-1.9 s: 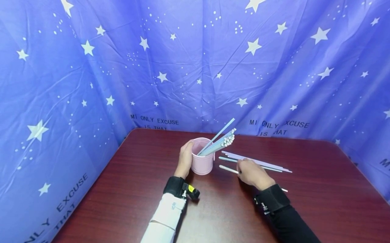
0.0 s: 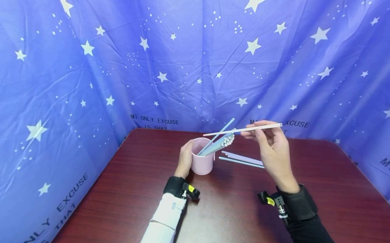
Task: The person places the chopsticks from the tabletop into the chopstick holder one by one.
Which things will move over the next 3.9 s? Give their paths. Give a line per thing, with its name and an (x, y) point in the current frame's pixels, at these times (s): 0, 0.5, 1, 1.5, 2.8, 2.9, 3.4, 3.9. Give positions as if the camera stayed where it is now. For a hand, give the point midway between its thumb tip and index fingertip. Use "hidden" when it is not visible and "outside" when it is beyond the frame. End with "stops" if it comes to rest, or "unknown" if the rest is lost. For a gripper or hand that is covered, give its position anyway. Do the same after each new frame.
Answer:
white chopstick: (243, 130) (214, 137) stops
pale green chopstick: (250, 164) (250, 164) (250, 164) (250, 166) (257, 160) (255, 151) (255, 122) (232, 134)
right hand: (258, 126) (250, 132) (239, 159) (238, 164) (253, 145) (257, 140) (268, 124) (251, 131)

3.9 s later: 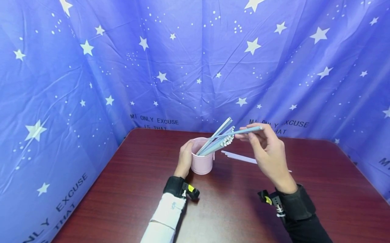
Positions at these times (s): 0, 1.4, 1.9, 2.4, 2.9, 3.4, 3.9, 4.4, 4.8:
lavender chopstick: (257, 163) (257, 163) (259, 164) (261, 171) (256, 176) (256, 164) (254, 142) (257, 121) (244, 132)
right hand: (251, 131) (248, 141) (247, 161) (248, 169) (250, 169) (250, 153) (262, 134) (272, 125) (259, 128)

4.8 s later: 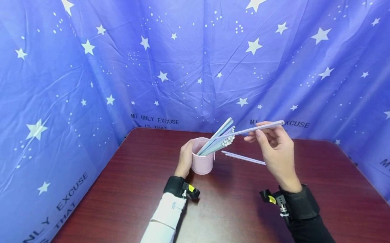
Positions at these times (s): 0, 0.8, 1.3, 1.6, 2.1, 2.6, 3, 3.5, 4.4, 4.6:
lavender chopstick: (256, 162) (256, 162) (256, 162) (256, 166) (255, 174) (254, 185) (239, 192) (240, 195) (252, 136) (262, 124)
right hand: (260, 128) (244, 149) (246, 165) (244, 167) (244, 175) (244, 182) (234, 171) (230, 196) (256, 134) (269, 125)

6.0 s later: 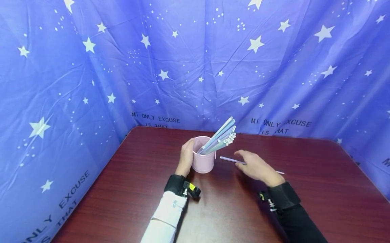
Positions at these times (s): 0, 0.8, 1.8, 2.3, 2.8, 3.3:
lavender chopstick: (251, 165) (251, 172) (251, 163) (259, 127) (249, 128) hidden
right hand: (238, 159) (237, 174) (245, 149) (269, 125) (266, 124) (252, 130)

